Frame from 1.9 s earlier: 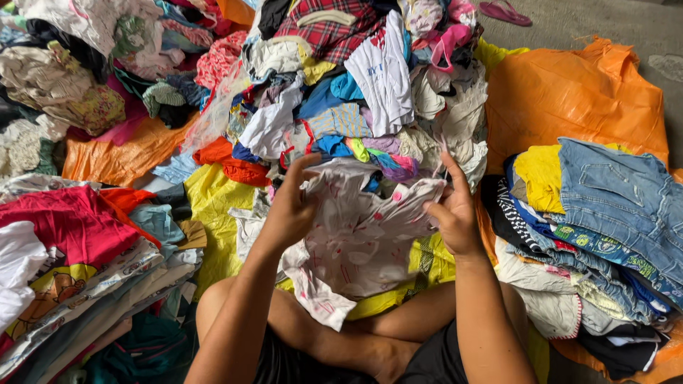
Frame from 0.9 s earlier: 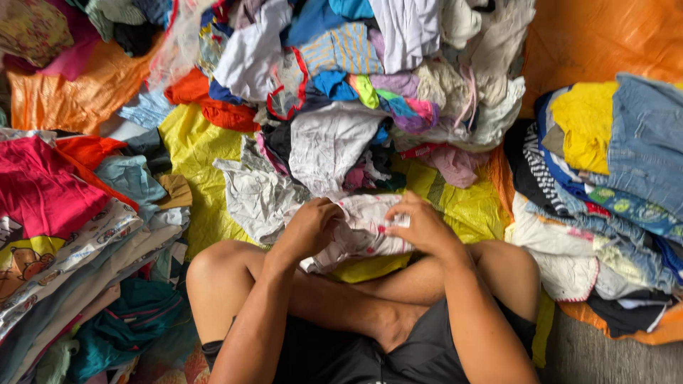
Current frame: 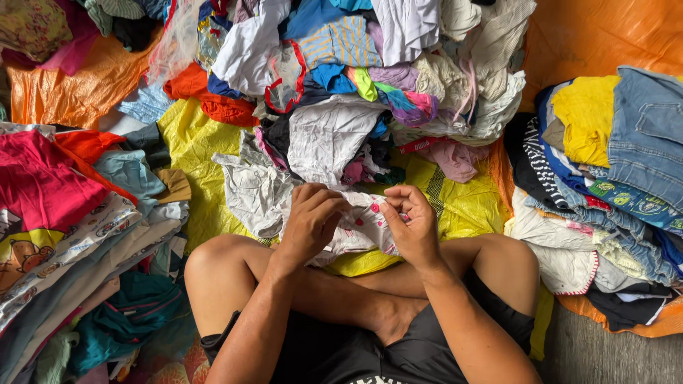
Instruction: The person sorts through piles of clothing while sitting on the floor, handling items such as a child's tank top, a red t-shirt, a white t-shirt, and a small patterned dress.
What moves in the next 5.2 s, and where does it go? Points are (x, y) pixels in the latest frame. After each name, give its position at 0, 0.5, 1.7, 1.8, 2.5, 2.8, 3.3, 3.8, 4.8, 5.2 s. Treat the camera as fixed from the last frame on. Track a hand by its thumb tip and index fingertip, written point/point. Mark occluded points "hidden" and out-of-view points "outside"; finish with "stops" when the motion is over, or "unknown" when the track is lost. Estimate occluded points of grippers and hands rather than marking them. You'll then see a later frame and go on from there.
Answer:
left hand: (342, 206)/(349, 210) (341, 205)/(343, 208) (354, 226)/(351, 224) (355, 226)/(353, 224) (359, 233)/(360, 228) (358, 230)/(361, 227) (359, 224)/(361, 218) (360, 227)/(361, 221) (355, 227)/(353, 223) (361, 222)/(365, 218)
right hand: (384, 202)/(389, 189) (381, 208)/(386, 196) (361, 221)/(360, 226) (361, 220)/(361, 226) (368, 215)/(369, 196) (370, 216)/(372, 201) (366, 230)/(369, 202) (372, 223)/(372, 200) (364, 233)/(364, 205) (389, 203)/(396, 192)

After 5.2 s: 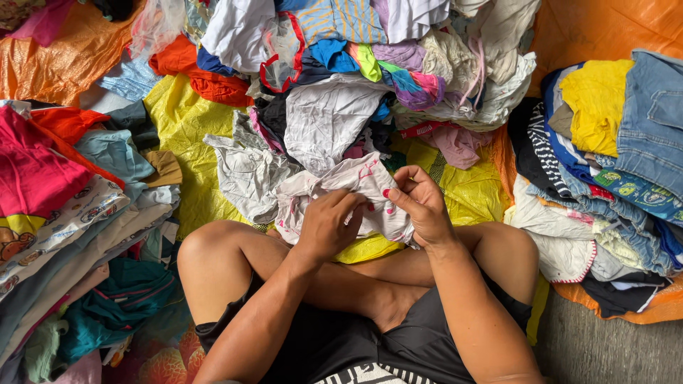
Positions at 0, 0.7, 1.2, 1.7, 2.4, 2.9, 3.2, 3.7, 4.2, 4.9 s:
left hand: (362, 206)/(366, 203) (361, 204)/(365, 200) (360, 202)/(362, 196) (355, 197)/(352, 193) (360, 194)/(350, 198) (360, 194)/(355, 198) (363, 198)/(357, 198) (362, 204)/(362, 197) (355, 200)/(359, 194) (352, 199)/(356, 196)
right hand: (390, 188)/(397, 176) (393, 181)/(401, 171) (380, 194)/(391, 171) (362, 227)/(366, 224) (360, 209)/(372, 208) (357, 206)/(363, 203) (364, 201)/(369, 204) (365, 198)/(373, 203) (364, 199)/(363, 203) (362, 200)/(363, 202)

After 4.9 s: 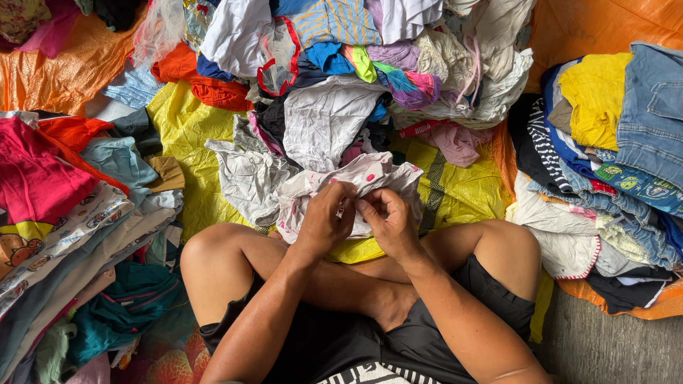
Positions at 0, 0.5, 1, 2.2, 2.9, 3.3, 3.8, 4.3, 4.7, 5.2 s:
left hand: (350, 199)/(354, 197) (358, 205)/(362, 191) (360, 208)/(359, 191) (359, 201)/(353, 197) (361, 199)/(352, 201) (360, 197)/(354, 201) (362, 204)/(357, 199) (365, 210)/(356, 202) (365, 211)/(356, 204) (358, 207)/(357, 197)
right hand: (361, 200)/(362, 203) (364, 198)/(373, 195) (379, 190)/(390, 184) (358, 201)/(366, 200) (363, 201)/(367, 206) (363, 201)/(368, 207) (365, 199)/(367, 206) (364, 202)/(367, 210) (360, 204)/(363, 211) (359, 206)/(364, 206)

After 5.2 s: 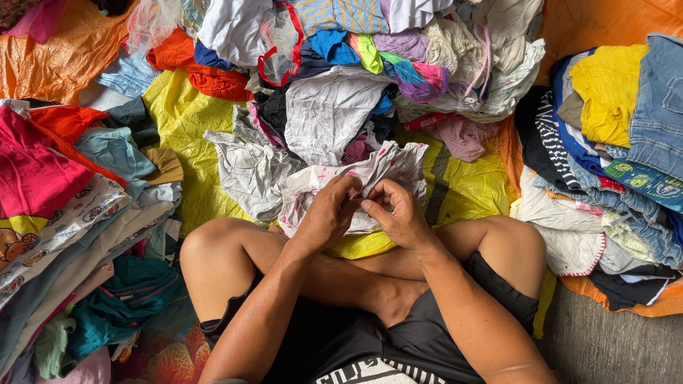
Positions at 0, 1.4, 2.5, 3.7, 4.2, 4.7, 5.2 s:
white child's top with pink print and pink buttons: (356, 186) (359, 187) (368, 199) outside (385, 72) (377, 126) (378, 32)
left hand: (361, 201)/(360, 192) (349, 192)/(356, 190) (344, 198)/(331, 173) (315, 113)/(318, 96) (327, 180)/(325, 177) (333, 227)/(321, 222) (382, 58)/outside
right hand: (362, 201)/(366, 200) (352, 197)/(359, 196) (418, 195)/(420, 195) (534, 21)/outside (426, 158)/(429, 162) (430, 213)/(419, 179) (388, 24)/outside

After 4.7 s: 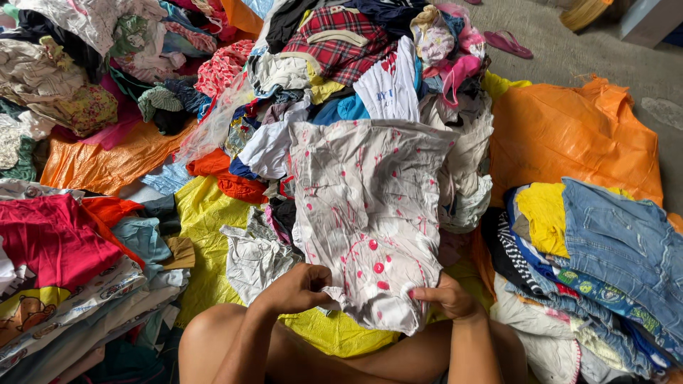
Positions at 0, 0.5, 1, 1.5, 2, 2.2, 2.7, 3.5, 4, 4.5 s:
white child's top with pink print and pink buttons: (369, 219) (371, 156) (366, 167) (367, 166) (319, 242) (260, 339) (268, 358) (276, 353) stops
left hand: (330, 301)/(321, 294) (374, 172)/(380, 123) (339, 187)/(324, 159) (347, 226)/(347, 230) (301, 238)/(284, 221) (255, 370)/(222, 349) outside outside outside outside
right hand: (414, 293)/(403, 265) (378, 152)/(377, 122) (369, 167)/(389, 142) (410, 209)/(396, 187) (388, 281)/(369, 270) (360, 345)/(332, 349) outside/(290, 379) outside outside outside/(286, 376)

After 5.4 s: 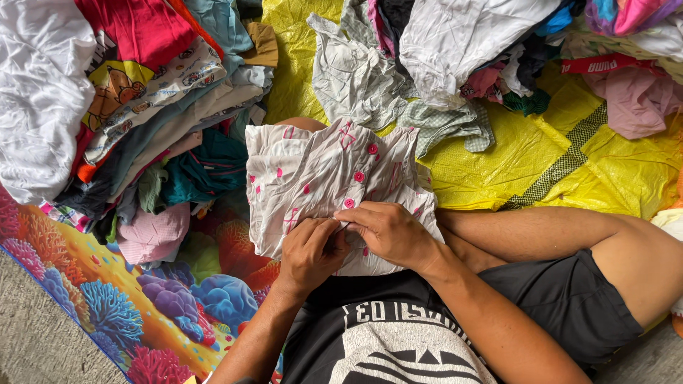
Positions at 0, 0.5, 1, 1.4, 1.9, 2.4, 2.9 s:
white child's top with pink print and pink buttons: (339, 194) (338, 193) (334, 195) (334, 196) (333, 195) (344, 198) (306, 131)
left hand: (337, 231)/(338, 227) (334, 233)/(337, 232) (331, 230)/(335, 224) (333, 232)/(339, 223) (292, 220)/(243, 185) (287, 221)/(265, 216) (219, 167)/(204, 131)
right hand: (344, 223)/(334, 218) (342, 225)/(348, 231) (346, 225)/(340, 228) (354, 225)/(342, 231) (407, 193)/(429, 178) (400, 227)/(423, 192) (398, 124)/(413, 106)

